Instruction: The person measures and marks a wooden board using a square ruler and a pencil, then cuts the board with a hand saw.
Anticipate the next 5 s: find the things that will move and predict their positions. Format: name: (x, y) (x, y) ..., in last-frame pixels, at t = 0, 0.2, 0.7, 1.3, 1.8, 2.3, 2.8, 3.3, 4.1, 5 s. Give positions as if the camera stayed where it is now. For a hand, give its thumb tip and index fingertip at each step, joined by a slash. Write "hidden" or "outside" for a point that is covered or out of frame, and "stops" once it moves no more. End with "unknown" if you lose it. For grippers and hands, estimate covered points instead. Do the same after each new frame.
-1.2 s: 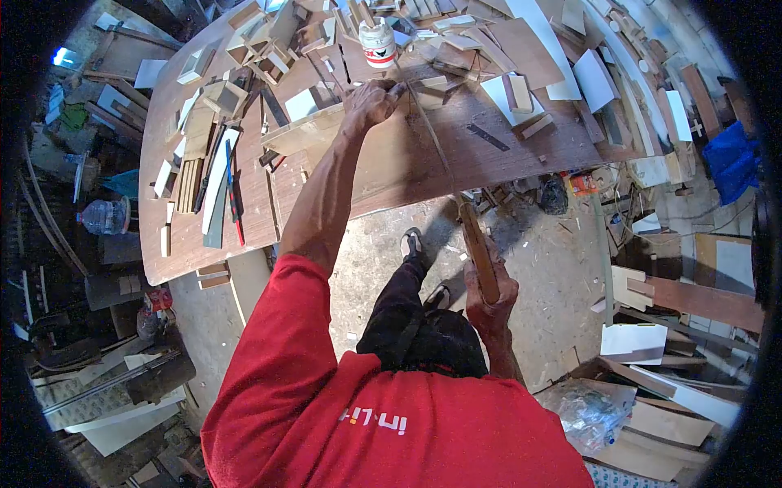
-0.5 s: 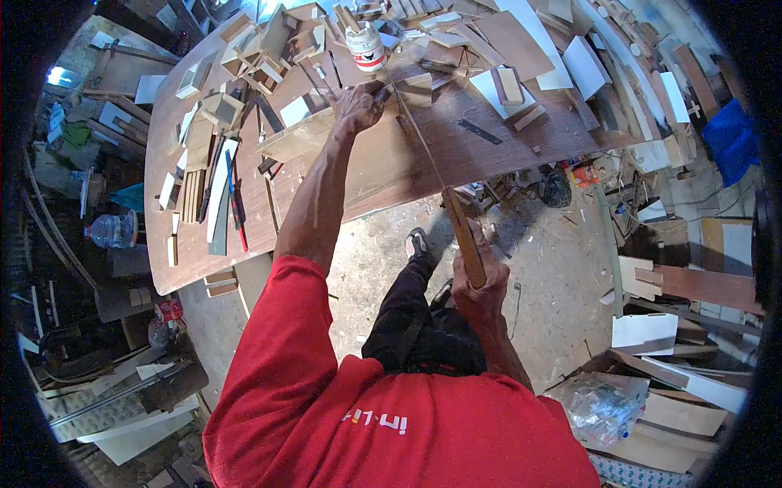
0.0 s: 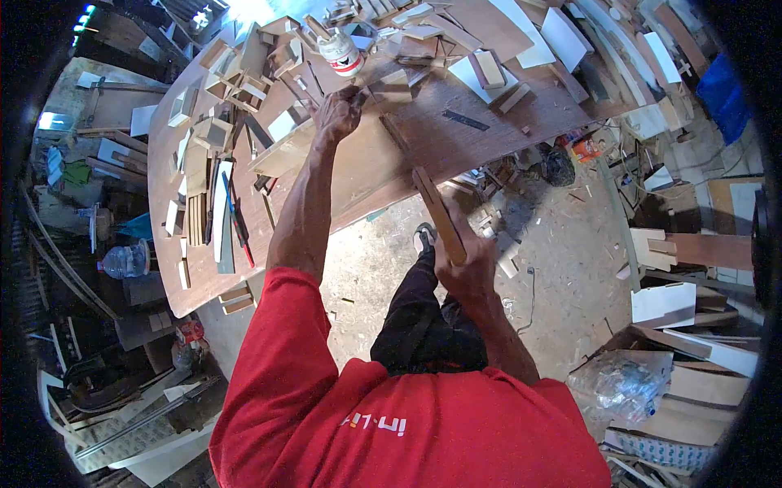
hand saw with wooden handle: (417, 172) (424, 185) (414, 167) (431, 175) (435, 175) (429, 183) (433, 187) (432, 185) (428, 183) (427, 177)
light wooden board: (325, 126) (325, 124) (326, 123) (347, 142) (350, 154) stops
left hand: (363, 94)/(358, 93) (363, 91)/(358, 92) (361, 94)/(357, 91) (368, 113)/(362, 108) (372, 122)/(356, 116) (378, 128)/(364, 111) (376, 112)/(363, 113) (376, 112)/(364, 114) (383, 131)/(364, 115) (384, 142)/(367, 114)
right hand: (443, 240)/(447, 204) (446, 248)/(454, 212) (439, 238)/(444, 206) (453, 236)/(456, 217) (457, 239)/(467, 210) (456, 245)/(462, 217) (459, 250)/(465, 221) (459, 246)/(465, 217) (454, 244)/(462, 220) (447, 243)/(456, 214)

